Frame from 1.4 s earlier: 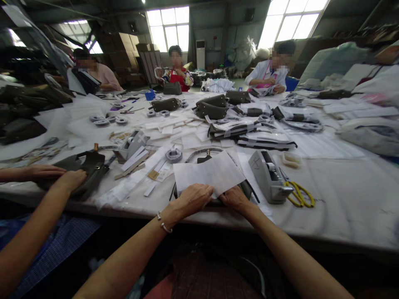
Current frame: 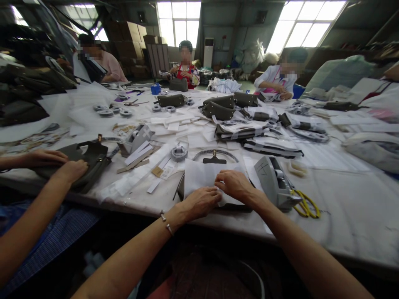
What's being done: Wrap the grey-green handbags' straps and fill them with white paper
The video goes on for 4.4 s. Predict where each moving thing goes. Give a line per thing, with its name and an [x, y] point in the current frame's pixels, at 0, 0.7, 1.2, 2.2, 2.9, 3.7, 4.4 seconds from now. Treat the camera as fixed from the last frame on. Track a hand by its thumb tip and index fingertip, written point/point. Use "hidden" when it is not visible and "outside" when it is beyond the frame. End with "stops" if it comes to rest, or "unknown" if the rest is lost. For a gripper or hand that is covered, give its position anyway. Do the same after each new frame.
thin white wrapping sheet: [213, 179] [216, 182] [215, 180] [215, 179] [215, 187] [215, 189] [215, 191]
left hand: [218, 203]/[218, 204] [216, 197]/[218, 193] [217, 201]/[217, 193] [212, 182]/[213, 183] [209, 179]/[210, 178] [209, 173]/[206, 173] [210, 173]/[206, 174]
right hand: [218, 183]/[216, 186] [218, 185]/[216, 190] [217, 188]/[214, 188] [214, 188]/[212, 178] [214, 178]/[213, 180] [216, 173]/[219, 177] [218, 168]/[223, 160]

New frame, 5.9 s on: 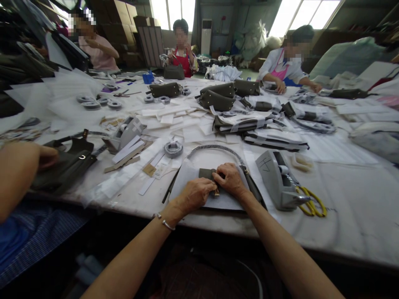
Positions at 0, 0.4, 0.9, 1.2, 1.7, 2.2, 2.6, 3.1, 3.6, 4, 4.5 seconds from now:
left hand: [208, 189]/[219, 191] [210, 200]/[220, 196] [217, 214]/[220, 195] [215, 214]/[221, 194] [218, 211]/[221, 192] [219, 211]/[222, 194] [214, 212]/[219, 195] [215, 214]/[216, 200] [214, 214]/[216, 198] [196, 205]/[205, 193] [194, 203]/[204, 193]
right hand: [216, 173]/[219, 178] [216, 173]/[219, 178] [215, 173]/[219, 178] [215, 172]/[220, 177] [215, 172]/[220, 177] [214, 178]/[216, 181] [217, 191]/[211, 192] [214, 190]/[213, 196] [216, 188]/[214, 192] [227, 204]/[214, 187] [224, 205]/[208, 186]

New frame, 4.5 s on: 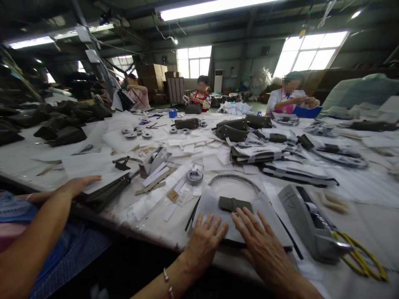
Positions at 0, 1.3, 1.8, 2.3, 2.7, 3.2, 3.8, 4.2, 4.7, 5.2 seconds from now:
folded white foam pad: hidden [191, 145] [195, 147] [195, 134] [229, 239] [242, 268] [240, 214] [236, 222] [231, 222] [233, 224]
left hand: [218, 236]/[228, 225] [197, 148]/[192, 141] [198, 149]/[194, 147] [190, 149]/[189, 144] [211, 250]/[221, 247] [221, 284]/[234, 278] [228, 215]/[237, 213] [232, 233]/[238, 225] [227, 237]/[237, 230] [220, 227]/[229, 215]

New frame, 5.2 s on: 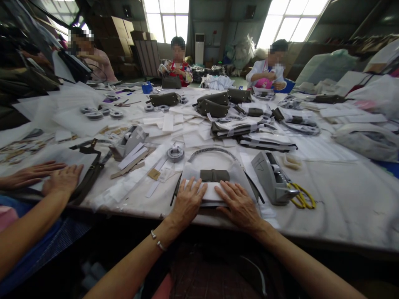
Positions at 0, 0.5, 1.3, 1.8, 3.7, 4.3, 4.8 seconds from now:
folded white foam pad: [211, 191] [213, 192] [214, 191] [208, 192] [197, 193] hidden hidden
left hand: [200, 195]/[207, 184] [204, 198]/[214, 189] [213, 202]/[220, 194] [209, 202]/[217, 192] [123, 246]/[132, 237] unknown
right hand: [220, 205]/[216, 188] [218, 206]/[216, 188] [225, 200]/[217, 189] [228, 200]/[216, 190] unknown

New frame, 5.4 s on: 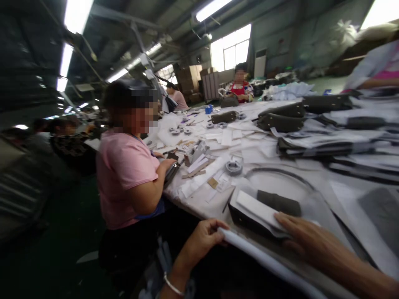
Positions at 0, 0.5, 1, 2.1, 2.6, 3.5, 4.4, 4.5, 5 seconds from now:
folded white foam pad: [268, 214] [264, 211] [267, 208] [267, 212] [268, 214] [270, 215] [271, 213] [272, 213] [271, 207]
strap wrapped in white paper: [268, 262] [282, 247] [277, 241] [263, 231] [265, 232] hidden hidden hidden hidden
left hand: [224, 233]/[226, 228] [234, 222]/[232, 217] [232, 218]/[229, 211] [227, 212]/[230, 209] [232, 214]/[235, 207] [266, 227]/[281, 219] [271, 229]/[282, 220] [273, 230]/[283, 220] [274, 223]/[284, 215]
right hand: [292, 238]/[275, 221] [275, 233]/[278, 226] [284, 237]/[279, 220] [292, 231]/[273, 214] [290, 230]/[273, 216] [319, 243]/[291, 224] [298, 244]/[282, 220] [298, 243]/[283, 220] [297, 238]/[284, 214]

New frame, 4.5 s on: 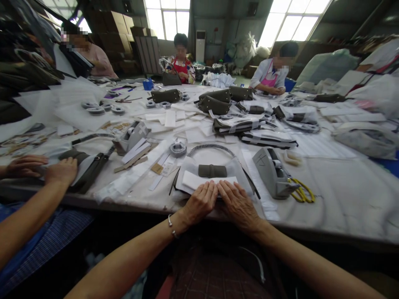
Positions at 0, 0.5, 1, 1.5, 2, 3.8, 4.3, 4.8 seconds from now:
grey-green handbag: [212, 179] [211, 178] [208, 172] [205, 175] [206, 173] [208, 176] [204, 173] [207, 171]
folded white foam pad: [210, 184] [209, 178] [203, 175] [201, 180] [202, 176] [208, 179] [201, 177] [201, 173]
left hand: [210, 197]/[217, 186] [212, 191]/[218, 182] [207, 185]/[213, 176] [208, 191]/[213, 183] [204, 187]/[212, 180] [209, 191]/[211, 184] [208, 188]/[210, 180] [199, 187]/[208, 175]
right hand: [226, 199]/[217, 186] [225, 196]/[218, 181] [219, 184]/[215, 182] [218, 191]/[214, 182] [247, 156]/[249, 160] unknown

